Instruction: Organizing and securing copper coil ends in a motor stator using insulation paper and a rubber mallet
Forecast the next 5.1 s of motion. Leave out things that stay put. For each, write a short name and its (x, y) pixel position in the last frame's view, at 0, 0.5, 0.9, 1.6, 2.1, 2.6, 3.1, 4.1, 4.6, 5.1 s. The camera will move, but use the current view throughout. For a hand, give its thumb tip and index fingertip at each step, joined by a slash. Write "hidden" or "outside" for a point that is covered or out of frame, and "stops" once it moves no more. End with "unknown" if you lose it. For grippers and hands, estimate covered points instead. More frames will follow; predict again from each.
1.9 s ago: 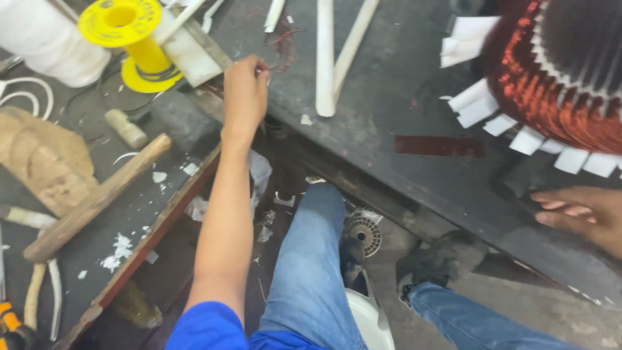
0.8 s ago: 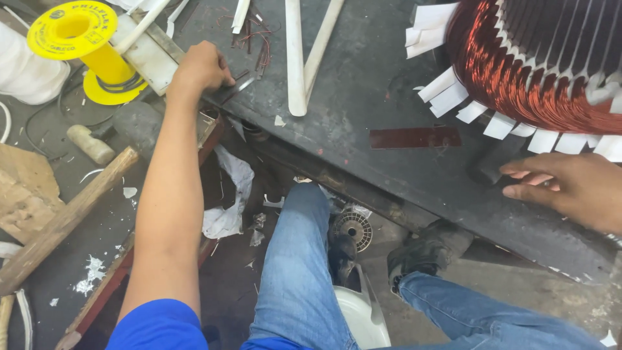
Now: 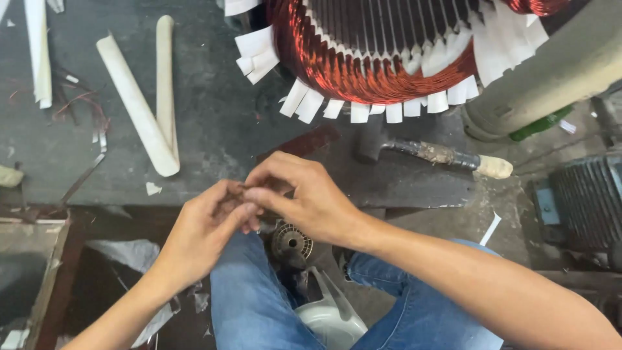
thin dark slot wedge: (243, 192) (357, 67) (352, 55) hidden hidden hidden hidden hidden hidden hidden
left hand: (252, 206)/(253, 202) (166, 265)/(158, 263) (171, 280)/(171, 265) (172, 290)/(172, 274) (175, 283)/(174, 270) (178, 283)/(178, 266) (174, 280)/(176, 270) (173, 281)/(172, 273) (168, 280)/(166, 272) (169, 246)/(164, 247)
right hand: (250, 192)/(245, 186) (363, 59)/(367, 64) (356, 69)/(354, 56) (356, 60)/(356, 78) (360, 62)/(360, 79) (346, 54)/(366, 77) (354, 51)/(370, 72) (348, 60)/(349, 44) (345, 57)/(352, 47) (428, 164)/(424, 136)

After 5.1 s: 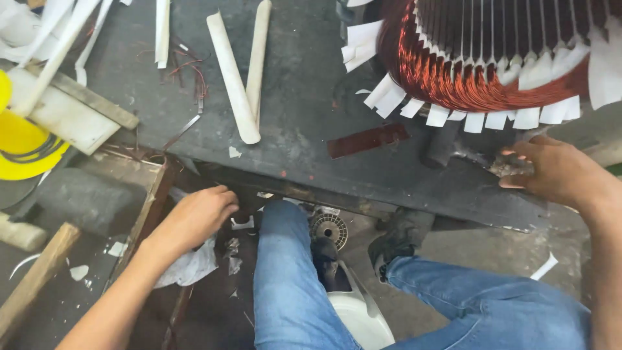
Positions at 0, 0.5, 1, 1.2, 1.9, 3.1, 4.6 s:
black rubber mallet: (488, 162) (513, 171) (592, 194) (605, 192) (582, 198) (539, 209) (558, 233)
dark red flat fiber plate: (367, 141) (372, 136) (430, 120) (437, 103) (447, 105) (450, 96) (448, 96)
left hand: (235, 208)/(230, 208) (355, 149)/(341, 136) (432, 155)/(427, 142) (432, 109)/(455, 119) (457, 98)/(457, 109) (456, 83)/(461, 101) (452, 84)/(459, 96)
right hand: (501, 184)/(502, 155) (498, 192)/(507, 178) (564, 209)/(549, 185) (577, 203)/(564, 183) (558, 211)/(542, 187) (528, 224)/(515, 189) (549, 246)/(526, 208)

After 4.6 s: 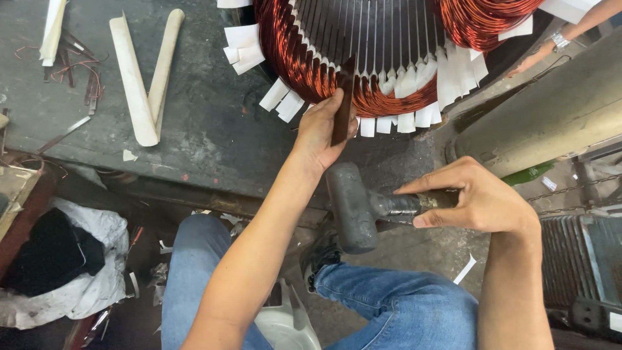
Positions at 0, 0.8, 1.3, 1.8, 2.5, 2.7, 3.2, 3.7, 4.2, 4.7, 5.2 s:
black rubber mallet: (400, 206) (407, 192) (402, 174) (393, 77) (382, 72) (403, 59) (377, 75) (388, 70) (390, 87) (397, 86) (381, 175)
dark red flat fiber plate: (343, 102) (317, 150) (272, 255) (342, 79) (357, 63) (354, 61) (356, 66) (355, 62) (354, 68) (313, 116) (270, 164)
left hand: (341, 90)/(348, 101) (314, 136)/(325, 151) (275, 313)/(271, 247) (330, 116)/(335, 108) (357, 88)/(354, 99) (353, 88)/(353, 99) (348, 92)/(351, 99) (346, 89)/(349, 103) (341, 95)/(350, 104) (341, 152)/(334, 165) (263, 187)/(241, 195)
right hand: (413, 226)/(396, 194) (421, 209)/(407, 187) (410, 190)/(405, 168) (377, 95)/(402, 47) (379, 83)/(388, 48) (391, 69)/(408, 28) (370, 89)/(379, 50) (379, 83)/(392, 39) (387, 100)/(391, 61) (388, 97)/(399, 55) (380, 188)/(372, 162)

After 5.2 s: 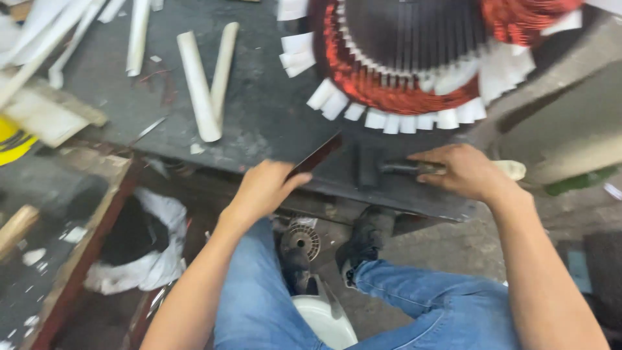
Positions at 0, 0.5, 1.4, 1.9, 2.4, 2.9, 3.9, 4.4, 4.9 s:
dark red flat fiber plate: (314, 157) (297, 134) stops
thin dark slot wedge: hidden hidden (133, 86) (309, 172) (388, 82) (386, 77) hidden hidden hidden
left hand: (308, 177)/(288, 184) (164, 107)/(169, 104) (127, 99)/(113, 91) (287, 181)/(294, 180) (216, 197)/(228, 173) (189, 222)/(194, 208) (195, 233)/(197, 222) (196, 246)/(202, 231) (195, 247)/(200, 234)
right hand: (419, 180)/(411, 156) (427, 165)/(420, 150) (425, 158)/(420, 148) (317, 179)/(311, 174) (385, 98)/(390, 80) (385, 90)/(387, 79) (384, 85)/(390, 95) (378, 88)/(389, 66) (380, 73)/(393, 69)

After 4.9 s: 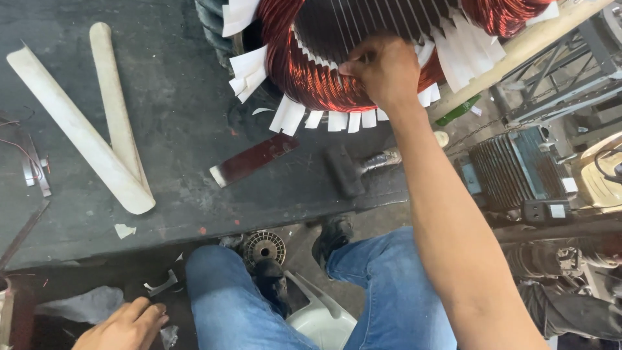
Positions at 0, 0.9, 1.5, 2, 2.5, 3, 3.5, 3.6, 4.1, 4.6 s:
black rubber mallet: (384, 159) (384, 159) (377, 163) (417, 160) (505, 136) (526, 146) (474, 188) (464, 204) (433, 194) (442, 200)
dark red flat fiber plate: (254, 159) (254, 159) (254, 159) (254, 156) (357, 131) (347, 107) (346, 94) (350, 93) (349, 90) (353, 86)
left hand: (166, 327)/(163, 306) (171, 317)/(163, 313) (58, 272)/(52, 272) (241, 178)/(217, 175) (368, 176)/(360, 160) (361, 133)/(353, 103) (355, 132)/(354, 142) (360, 124)/(363, 144) (356, 126)/(361, 145) (364, 120)/(368, 143)
right hand: (337, 69)/(349, 62) (394, 125)/(385, 125) (394, 176)/(395, 159) (433, 180)/(427, 161) (507, 166)/(479, 132) (516, 169)/(515, 170) (491, 212)/(464, 183) (480, 226)/(447, 196) (438, 208)/(417, 175) (455, 221)/(428, 187)

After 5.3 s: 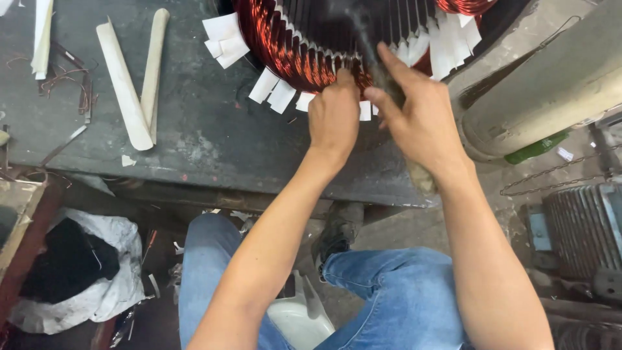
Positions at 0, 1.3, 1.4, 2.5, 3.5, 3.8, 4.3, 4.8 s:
black rubber mallet: (379, 70) (383, 75) (391, 81) (376, 149) (364, 148) (357, 151) (385, 150) (385, 150)
dark red flat fiber plate: (347, 60) (349, 62) (342, 70) (279, 141) stops
thin dark slot wedge: hidden hidden hidden hidden hidden hidden (278, 138) (350, 68)
left hand: (350, 88)/(347, 91) (340, 90)/(345, 87) (342, 94)/(342, 96) (41, 90)/(49, 89) (44, 70)/(37, 68) (20, 70)/(24, 64) (263, 133)/(267, 138) (293, 165)/(297, 163)
right hand: (367, 92)/(381, 45) (371, 93)/(382, 52) (381, 100)/(392, 60) (376, 160)/(365, 147) (368, 160)/(359, 148) (363, 160)/(353, 149) (304, 139)/(300, 127) (347, 77)/(352, 66)

